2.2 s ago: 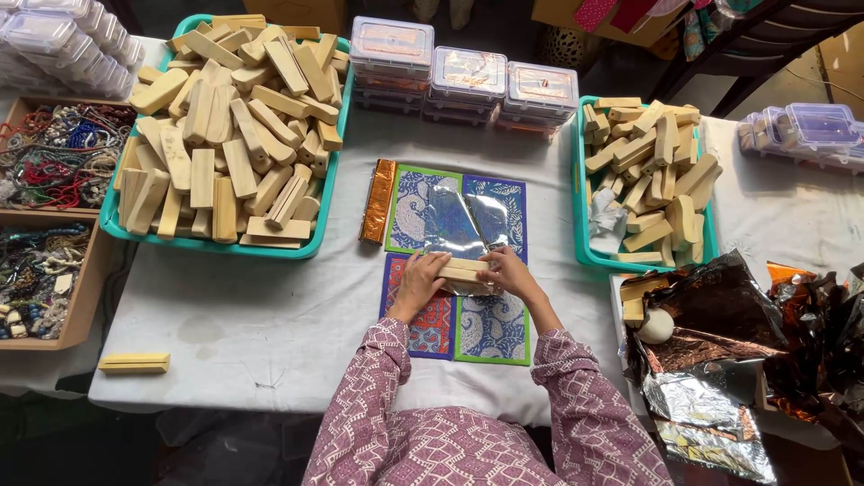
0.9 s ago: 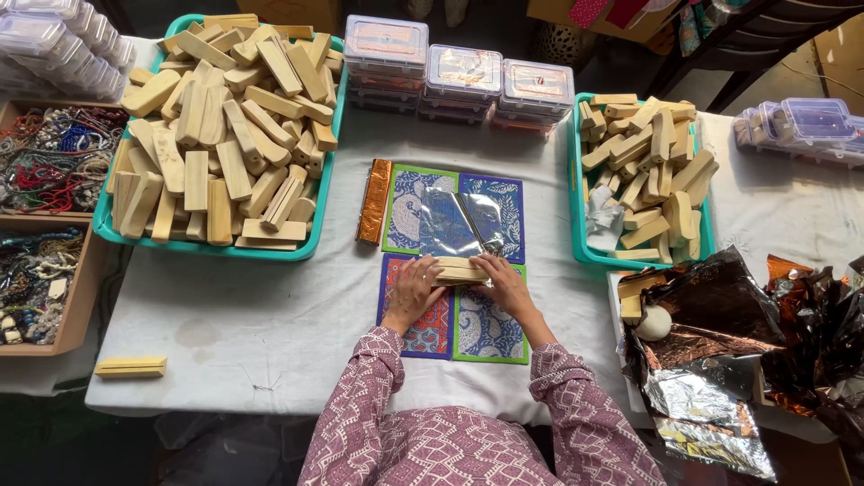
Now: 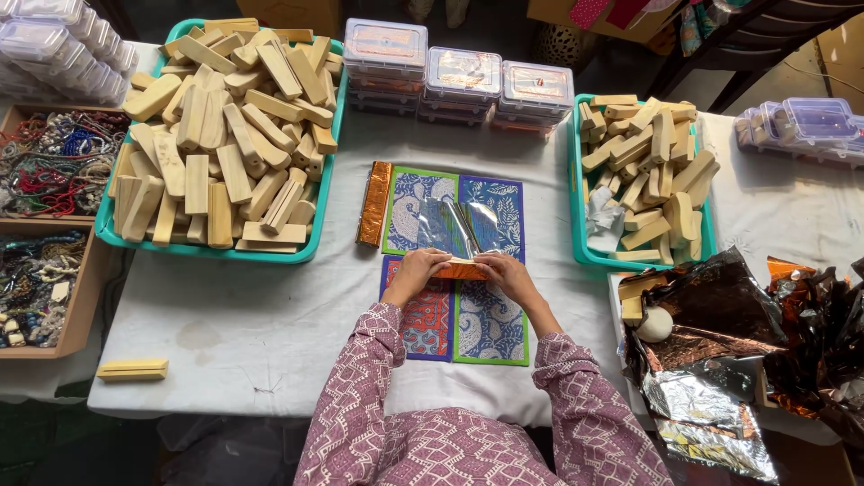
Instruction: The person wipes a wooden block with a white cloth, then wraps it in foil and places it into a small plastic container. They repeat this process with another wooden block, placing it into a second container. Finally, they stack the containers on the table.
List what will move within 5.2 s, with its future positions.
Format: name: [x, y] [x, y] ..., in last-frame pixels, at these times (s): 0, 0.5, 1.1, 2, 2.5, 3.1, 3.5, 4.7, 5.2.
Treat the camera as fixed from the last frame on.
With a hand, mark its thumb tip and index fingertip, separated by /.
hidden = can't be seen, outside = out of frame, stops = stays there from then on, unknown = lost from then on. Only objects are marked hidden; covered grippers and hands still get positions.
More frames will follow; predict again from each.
left hand: [449, 264]/[450, 256] [445, 249]/[443, 248] [457, 269]/[465, 248] [451, 263]/[457, 239] [448, 267]/[457, 226] [439, 237]/[415, 216] [441, 243]/[432, 227] [456, 262]/[447, 231] [447, 260]/[451, 258]
right hand: [479, 266]/[475, 257] [475, 253]/[475, 253] [466, 262]/[471, 245] [470, 264]/[470, 240] [467, 271]/[469, 242] [467, 272]/[467, 247] [469, 273]/[470, 246] [486, 259]/[476, 247] [490, 260]/[479, 248]

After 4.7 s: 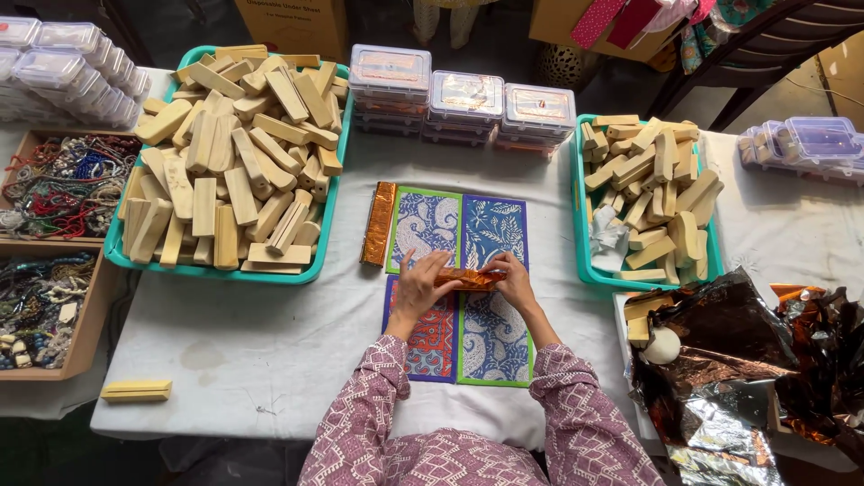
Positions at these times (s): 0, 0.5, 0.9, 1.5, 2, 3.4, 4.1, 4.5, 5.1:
left hand: [460, 284]/[451, 253] [450, 282]/[455, 279] [450, 287]/[455, 283] [405, 283]/[389, 274] [452, 305]/[459, 275] [453, 297]/[454, 277] stops
right hand: [490, 281]/[480, 269] [494, 282]/[483, 270] [474, 300]/[474, 275] [474, 294]/[469, 283] [472, 294]/[469, 284] [512, 270]/[520, 263] [502, 279]/[514, 268] [493, 276]/[525, 256] [471, 289]/[471, 273]

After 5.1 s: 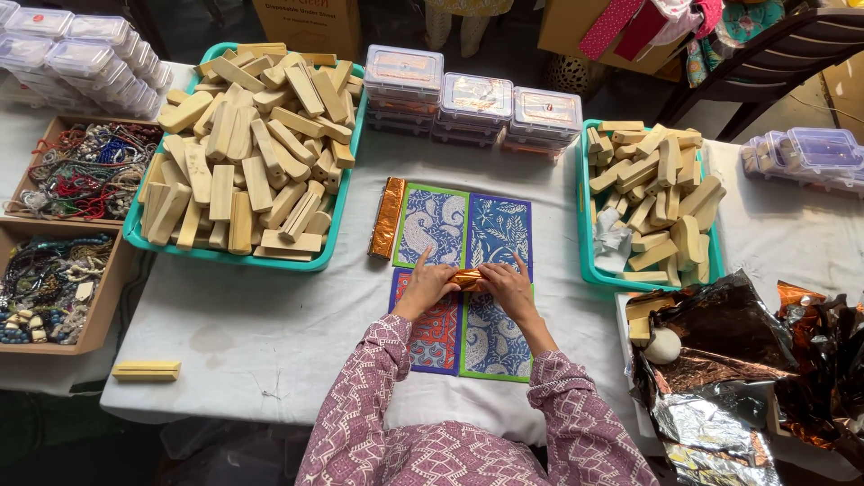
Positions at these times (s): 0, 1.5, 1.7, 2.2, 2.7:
copper and silver foil wrapper: [467, 278] [406, 216] stops
left hand: [460, 288]/[458, 268] [385, 206]/[380, 200] [383, 221]/[373, 215] [383, 218]/[369, 211] [445, 307]/[438, 279]
right hand: [478, 281]/[478, 265] [404, 241]/[417, 219] [401, 236]/[416, 216] [396, 254]/[425, 215] [472, 320]/[473, 292]

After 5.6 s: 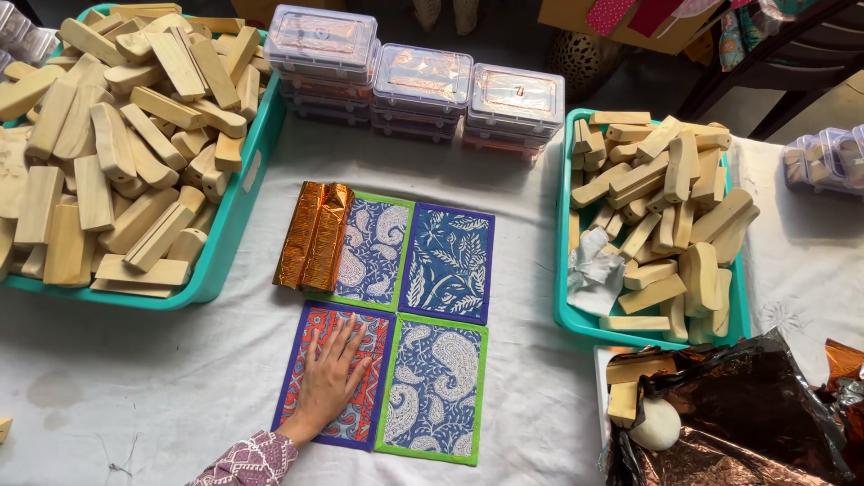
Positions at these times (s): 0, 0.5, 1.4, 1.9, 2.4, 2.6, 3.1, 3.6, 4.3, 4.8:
white cloth: [593, 271] [593, 271] [593, 271] [593, 271] [593, 271] [593, 271] [593, 271] [592, 267] [391, 340] [391, 335]
left hand: [368, 363]/[362, 326] [369, 364]/[363, 328] [362, 366]/[357, 334] [369, 385]/[339, 346] [383, 379]/[380, 360] [388, 362]/[380, 330] [399, 328]/[388, 290] [389, 364]/[375, 333] [382, 360]/[373, 331] [380, 356]/[367, 327]

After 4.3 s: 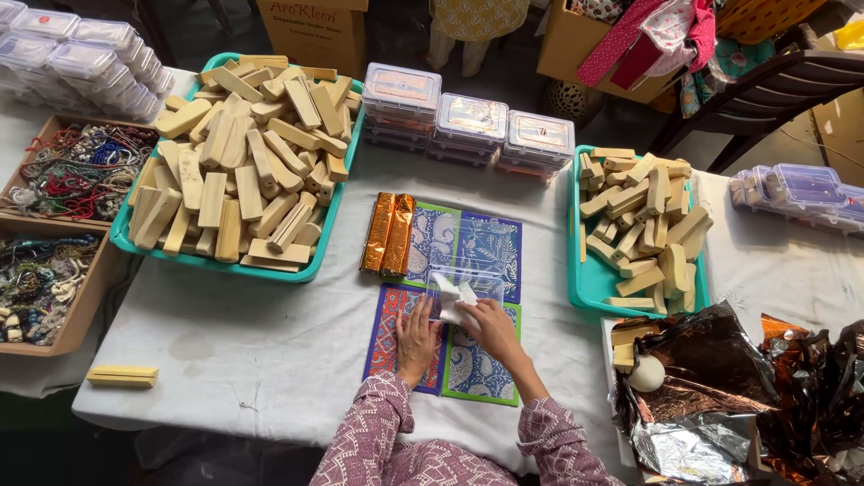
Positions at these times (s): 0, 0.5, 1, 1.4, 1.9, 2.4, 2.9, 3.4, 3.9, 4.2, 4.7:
white cloth: [454, 298] [448, 299] [436, 284] [465, 281] [436, 292] [482, 287] [437, 280] [448, 292] [620, 243] [603, 268] [603, 268]
left hand: [438, 321]/[431, 298] [437, 317]/[427, 294] [442, 323]/[428, 295] [440, 319]/[427, 295] [444, 322]/[426, 293] [443, 320]/[429, 294] [442, 321]/[427, 294] [445, 321]/[431, 293] [443, 319]/[429, 293] [440, 319]/[433, 294] [412, 245]/[393, 228]
right hand: [470, 314]/[468, 297] [454, 311]/[453, 310] [439, 310]/[438, 297] [469, 288]/[463, 282] [439, 309]/[433, 302] [487, 296]/[487, 294] [441, 296]/[439, 288] [461, 309]/[455, 303] [597, 267]/[607, 257] [495, 297]/[501, 279] [460, 321]/[457, 309]

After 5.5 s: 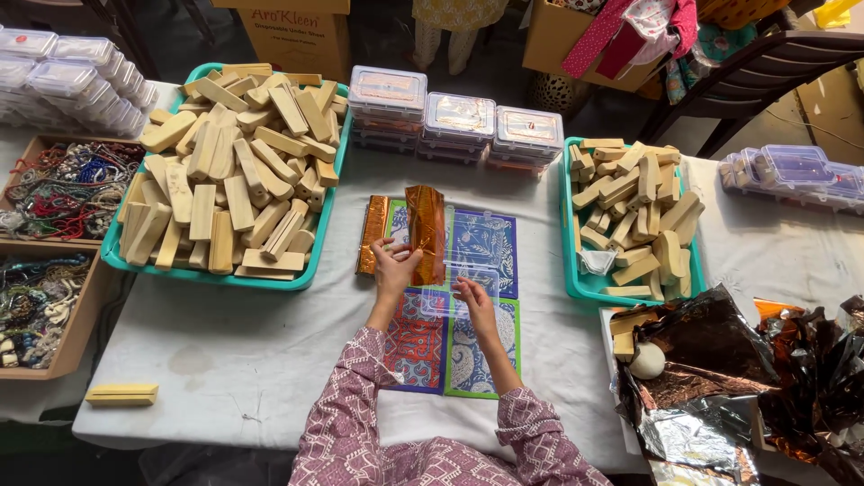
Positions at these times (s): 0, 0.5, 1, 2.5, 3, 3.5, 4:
copper and silver foil wrapper: [425, 235] [470, 264] [467, 267] [470, 298] stops
left hand: [422, 253]/[394, 240] [465, 284]/[444, 268] [464, 278]/[456, 259] [462, 306]/[462, 289] stops
right hand: [462, 285]/[458, 277] [487, 279]/[474, 273] [491, 276]/[486, 273] [476, 291]/[477, 285] [476, 291]/[478, 277] [464, 323]/[479, 295] [489, 303]/[479, 280]

